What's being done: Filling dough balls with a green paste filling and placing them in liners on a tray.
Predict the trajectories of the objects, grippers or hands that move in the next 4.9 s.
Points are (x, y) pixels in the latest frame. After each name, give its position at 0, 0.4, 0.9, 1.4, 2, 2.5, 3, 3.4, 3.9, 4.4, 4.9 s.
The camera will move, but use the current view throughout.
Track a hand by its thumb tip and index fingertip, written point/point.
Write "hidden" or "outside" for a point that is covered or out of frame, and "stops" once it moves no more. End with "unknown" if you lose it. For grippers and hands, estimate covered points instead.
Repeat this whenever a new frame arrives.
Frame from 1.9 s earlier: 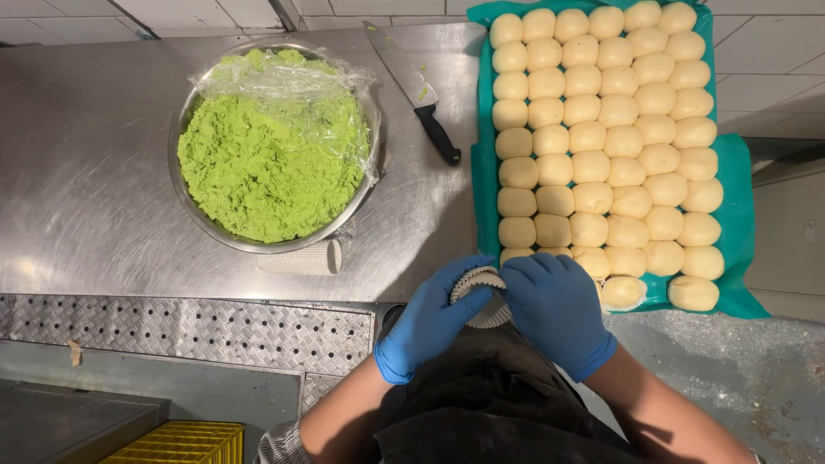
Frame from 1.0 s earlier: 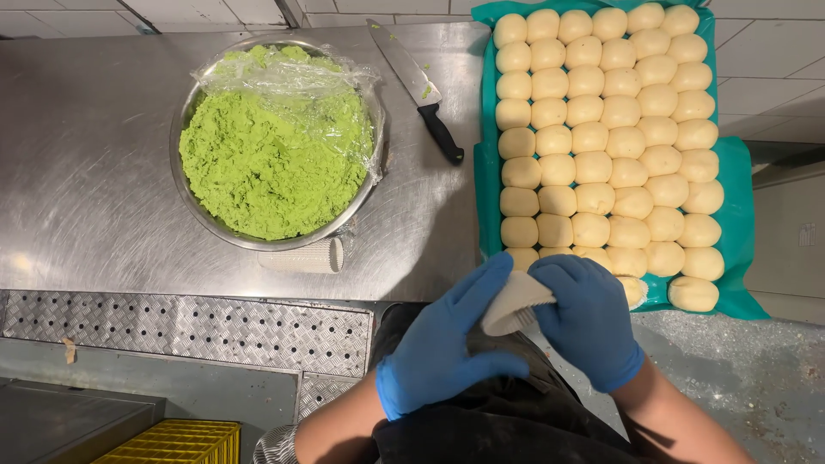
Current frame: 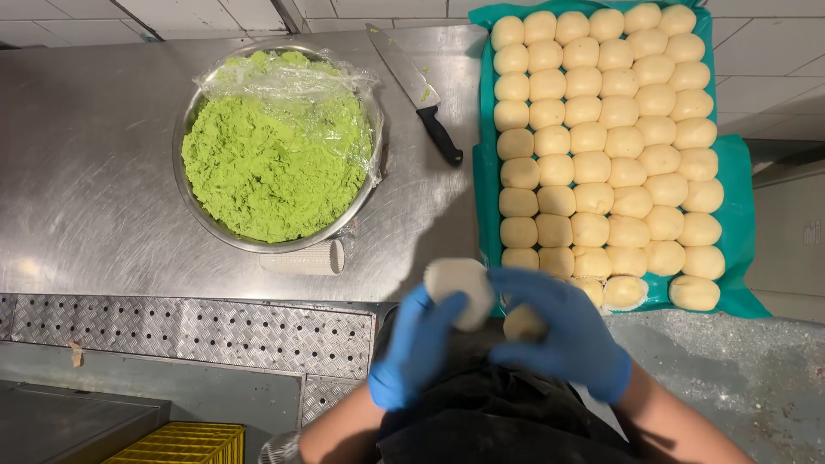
short stack of white paper liners: (459, 291) (397, 286) (490, 294) (493, 283) (470, 286) (405, 258) (420, 260) (433, 261) (422, 262) (436, 264) (420, 244)
creased white paper liner: hidden hidden hidden hidden hidden (447, 205) (406, 185) stops
round dough ball: (523, 324) (561, 280) (593, 244) stops
left hand: (458, 298)/(472, 277) (404, 296)/(401, 265) (486, 311)/(497, 279) (487, 297)/(492, 285) (458, 278)/(467, 248) (402, 255)/(405, 240) (403, 255)/(409, 234) (421, 245)/(440, 233) (402, 249)/(429, 228) (421, 253)/(438, 232) (433, 251)/(404, 215)
right hand: (506, 329)/(506, 277) (533, 248)/(531, 244) (512, 313)/(493, 277) (511, 304)/(532, 290) (490, 270)/(488, 266) (457, 196)/(462, 208) (437, 248)/(448, 252) (438, 251)/(435, 225) (440, 262)/(435, 231) (447, 267)/(441, 256) (512, 232)/(519, 231)

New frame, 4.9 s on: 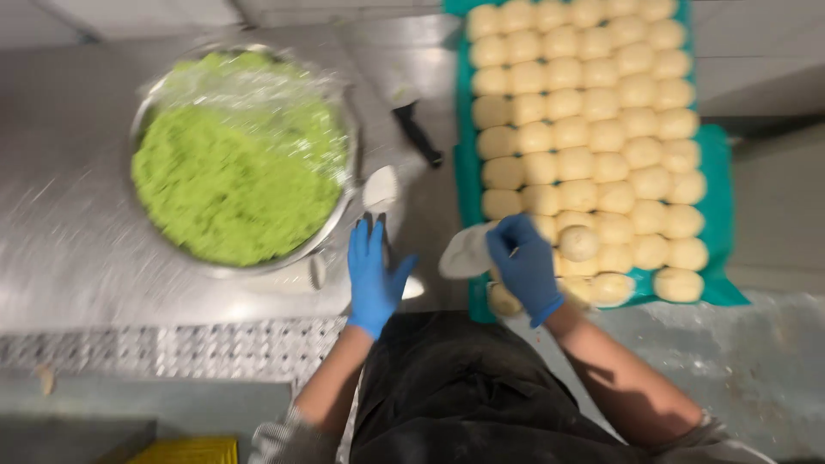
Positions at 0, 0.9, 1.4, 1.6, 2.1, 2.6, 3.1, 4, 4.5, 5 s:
white paper liner: (468, 251) (489, 268) (563, 283) (596, 289) (658, 289) (699, 283) (678, 283) (683, 292) stops
round dough ball: (579, 242) (573, 254) (554, 287) (568, 297) (615, 289) (675, 285) (662, 282) (670, 290) stops
pale dough piece: (678, 285) (678, 285) (678, 285) (678, 285) (678, 285) (678, 285) (678, 285) (667, 274) (601, 290) (581, 319)
left hand: (412, 259)/(379, 224) (458, 260)/(465, 243) (511, 260)/(537, 261) (516, 266)/(548, 264) (587, 311)/(582, 253) (533, 301)/(537, 274) (524, 302)/(530, 280) (519, 299)/(529, 283) (601, 310)/(615, 285) (561, 313)/(571, 276)
right hand: (491, 237)/(499, 235) (558, 267)/(582, 246) (553, 307)/(565, 270) (560, 310)/(567, 275) (610, 296)/(614, 268) (646, 283)/(670, 274) (635, 284)/(651, 277) (648, 276)/(682, 272) (604, 327)/(620, 325) (596, 333)/(606, 293)

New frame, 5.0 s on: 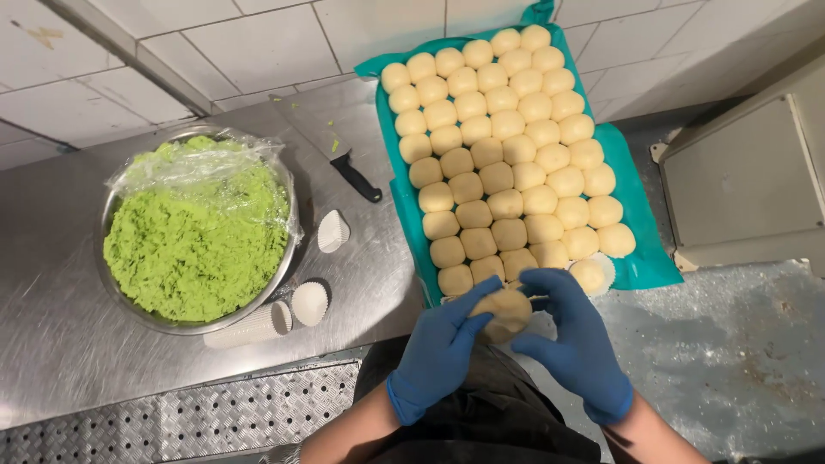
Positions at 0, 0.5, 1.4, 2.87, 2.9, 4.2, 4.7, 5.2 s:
pale dough piece: (503, 314) (505, 318) (507, 326) (511, 329) (510, 328) (201, 380) (160, 373) (150, 369)
left hand: (480, 312)/(488, 277) (479, 324)/(490, 297) (484, 319)/(486, 308) (484, 325)/(478, 313) (484, 326)/(478, 313) (166, 388)/(199, 353) (126, 376)/(162, 348) (117, 371)/(150, 344)
right hand: (515, 325)/(517, 286) (507, 328)/(520, 278) (511, 327)/(501, 308) (523, 326)/(520, 298) (522, 334)/(520, 295) (201, 260)/(186, 236) (194, 228)/(191, 205) (162, 229)/(157, 233)

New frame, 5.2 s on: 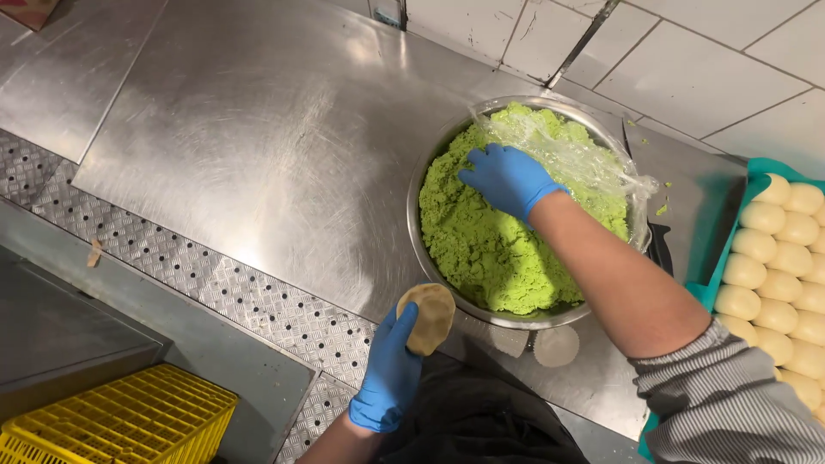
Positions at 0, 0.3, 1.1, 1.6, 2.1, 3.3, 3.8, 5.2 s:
pale dough piece: (425, 318) (428, 320) (400, 328) (506, 269) (529, 274) (460, 288) (426, 292) (428, 288)
black-handled chef's knife: (648, 217) (648, 217) (648, 217) (648, 217) (648, 217) (648, 217) (648, 217) (580, 276)
lump of green paste: hidden hidden hidden (516, 270) (536, 272) (463, 286) (433, 288) (433, 289)
left hand: (408, 306)/(426, 289) (408, 307)/(430, 290) (376, 318)/(397, 298) (479, 247)/(514, 238) (525, 266)/(542, 245) (430, 259)/(464, 255) (395, 276)/(426, 266) (405, 266)/(429, 261)
right hand: (483, 182)/(467, 177) (480, 181)/(468, 176) (490, 199)/(482, 180) (525, 285)/(523, 260) (545, 296)/(552, 244) (543, 262)/(546, 246) (652, 247)/(674, 242) (633, 326)/(646, 299)

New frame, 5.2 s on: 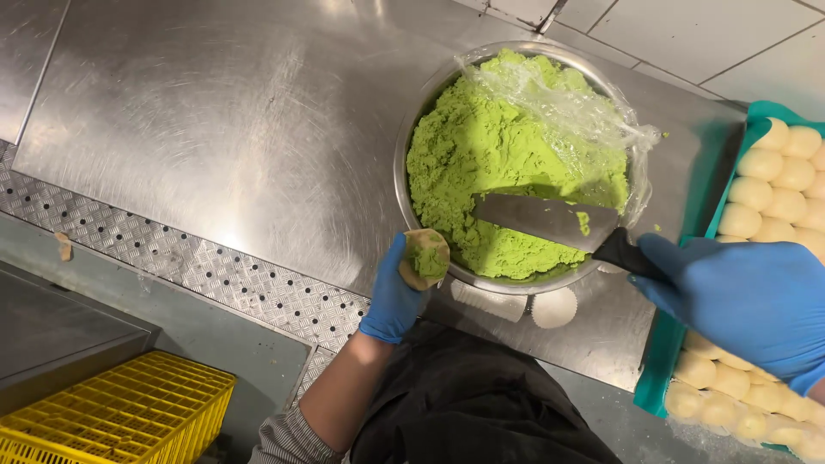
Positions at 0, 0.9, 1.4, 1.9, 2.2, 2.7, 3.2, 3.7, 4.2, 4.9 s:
pale dough piece: (424, 259) (420, 254) (409, 257) (409, 255) (421, 267) (504, 266) (562, 282) (487, 254) (528, 277) (569, 293)
black-handled chef's knife: (586, 237) (565, 193) (556, 176) (699, 65) (609, 124) (588, 131) (597, 131) stops
lump of green paste: (429, 260) (426, 254) (417, 255) (417, 251) (425, 263) (511, 263) (569, 284) (492, 252) (534, 273) (577, 293)
left hand: (398, 238)/(423, 231) (389, 234)/(421, 224) (385, 246)/(407, 229) (410, 256)/(415, 229) (398, 250)/(425, 234) (504, 274)/(513, 233) (569, 288)/(580, 251) (489, 254)/(498, 229) (531, 283)/(545, 251) (586, 307)/(595, 277)

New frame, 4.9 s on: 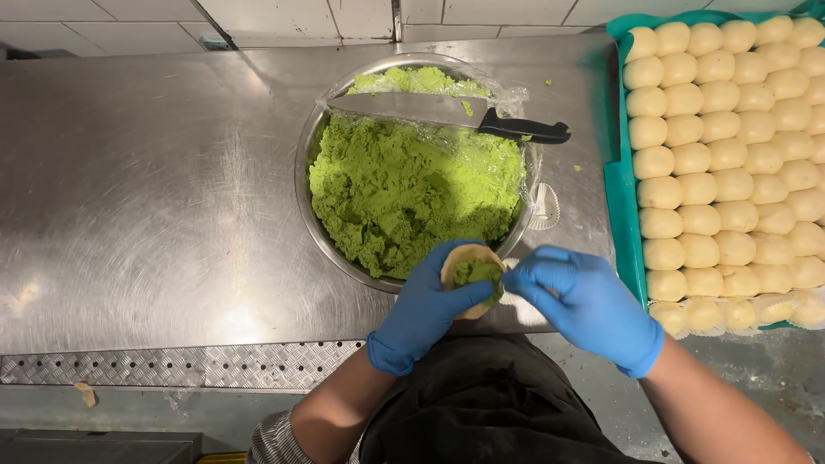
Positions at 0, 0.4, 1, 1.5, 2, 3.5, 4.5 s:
pale dough piece: (472, 280) (495, 301) (576, 334) (699, 325) (758, 363) (797, 367) (814, 350)
lump of green paste: (478, 277) (500, 300) (584, 332) (702, 321) (758, 369) hidden hidden
left hand: (486, 288)/(490, 255) (509, 313)/(514, 275) (579, 284)/(612, 317) (742, 341)/(721, 297) (811, 363)/(791, 335) outside outside
right hand: (517, 285)/(514, 275) (529, 291)/(524, 281) (608, 315)/(597, 310) (729, 322)/(721, 316) (770, 350)/(759, 335) (798, 382)/(804, 351) (805, 376)/(818, 344)

